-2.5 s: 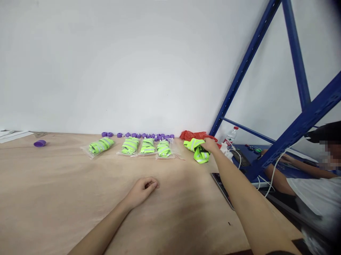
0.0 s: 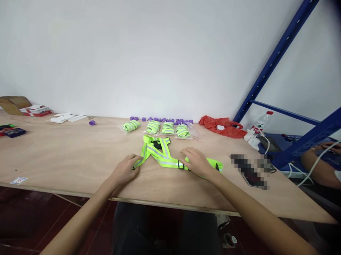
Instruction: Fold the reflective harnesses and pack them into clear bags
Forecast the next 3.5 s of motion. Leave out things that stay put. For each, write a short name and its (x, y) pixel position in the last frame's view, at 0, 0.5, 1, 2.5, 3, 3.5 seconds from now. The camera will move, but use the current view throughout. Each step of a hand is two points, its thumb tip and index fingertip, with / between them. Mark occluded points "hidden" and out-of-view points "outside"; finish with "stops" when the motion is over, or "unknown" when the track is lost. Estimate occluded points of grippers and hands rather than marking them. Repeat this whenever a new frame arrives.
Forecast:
neon green reflective harness: (166, 160) (164, 159) (167, 160) (168, 134) (163, 158) (163, 147)
left hand: (138, 167)/(144, 159) (147, 149)/(153, 148) (158, 152)/(159, 147) (65, 98)/(74, 105) (96, 84)/(104, 90) (92, 80)/(96, 87)
right hand: (181, 158)/(182, 156) (171, 157)/(176, 158) (174, 156)/(177, 159) (268, 131)/(274, 132) (233, 114)/(232, 112) (220, 131)/(221, 128)

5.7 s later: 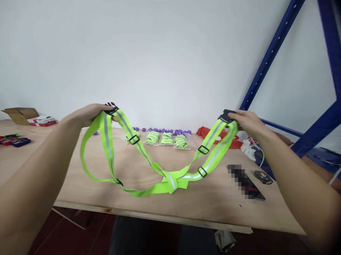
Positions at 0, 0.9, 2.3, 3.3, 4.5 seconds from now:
neon green reflective harness: (170, 180) (171, 152) (164, 146) (153, 146) (174, 157)
left hand: (115, 108)/(113, 110) (126, 203)/(133, 200) (154, 122)/(164, 129) (128, 107)/(150, 120) unknown
right hand: (227, 116)/(226, 118) (224, 204)/(221, 198) (198, 130)/(202, 134) (210, 160)/(207, 162) (194, 156)/(192, 158)

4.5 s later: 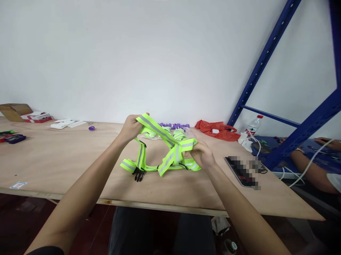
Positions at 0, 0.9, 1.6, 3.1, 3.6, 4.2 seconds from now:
neon green reflective harness: (172, 149) (162, 154) (169, 141) (182, 138) (172, 143) (165, 139)
right hand: (191, 147)/(190, 149) (186, 137)/(187, 138) (184, 126)/(182, 123) (200, 84)/(181, 93) (211, 107)/(196, 109) (192, 144)/(192, 140)

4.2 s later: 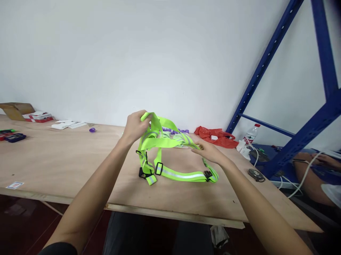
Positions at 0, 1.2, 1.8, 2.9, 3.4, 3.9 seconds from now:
neon green reflective harness: (165, 144) (168, 148) (168, 138) (148, 115) (158, 125) (165, 154)
left hand: (152, 116)/(151, 122) (152, 118)/(154, 123) (145, 114)/(151, 111) unknown
right hand: (192, 149)/(192, 145) (191, 154)/(188, 156) (197, 137)/(193, 132) (192, 159)/(191, 160) (208, 161)/(201, 161) (206, 166)/(200, 167)

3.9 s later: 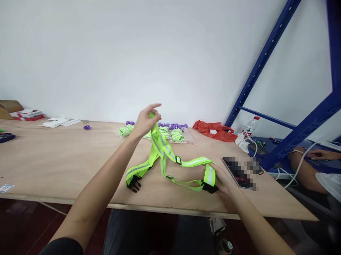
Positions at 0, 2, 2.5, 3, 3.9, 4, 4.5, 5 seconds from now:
neon green reflective harness: (163, 150) (170, 154) (169, 154) (161, 156) (164, 149) (164, 149) (170, 152) (172, 150)
right hand: (204, 161)/(198, 162) (186, 154)/(184, 152) (184, 161)/(179, 159) (163, 162)/(162, 148) (170, 147)/(168, 143) (167, 154)/(164, 147) (175, 148)/(173, 146) (183, 143)/(182, 145)

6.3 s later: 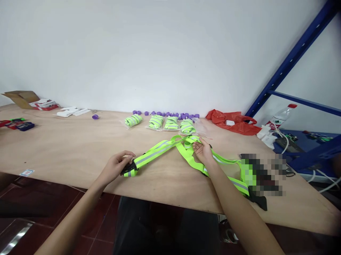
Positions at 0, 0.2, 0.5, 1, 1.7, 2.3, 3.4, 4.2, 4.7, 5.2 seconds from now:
neon green reflective harness: (184, 144) (182, 145) (185, 147) (178, 143) (175, 144) (171, 148) (170, 156) (168, 157) (167, 159) (169, 154)
left hand: (134, 156)/(135, 157) (123, 146)/(124, 146) (120, 150)/(118, 147) (103, 154)/(97, 150) (149, 126)/(148, 128) (166, 154)/(162, 153) (161, 173)/(162, 174) (175, 213)/(173, 181) (176, 216)/(174, 181) (177, 219)/(174, 180)
right hand: (198, 135)/(198, 140) (199, 134)/(199, 140) (198, 134)/(198, 137) (187, 141)/(188, 139) (184, 157)/(184, 153) (185, 163)/(187, 161) (184, 148)/(183, 149) (171, 140)/(170, 136) (166, 146)/(163, 144) unknown

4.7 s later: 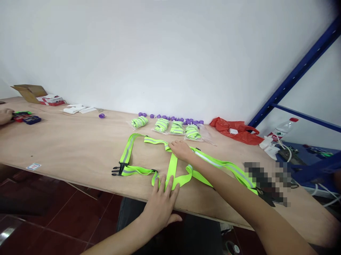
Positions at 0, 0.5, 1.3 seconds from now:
left hand: (182, 221)/(180, 185) (182, 225)/(180, 185) (189, 187)/(186, 176)

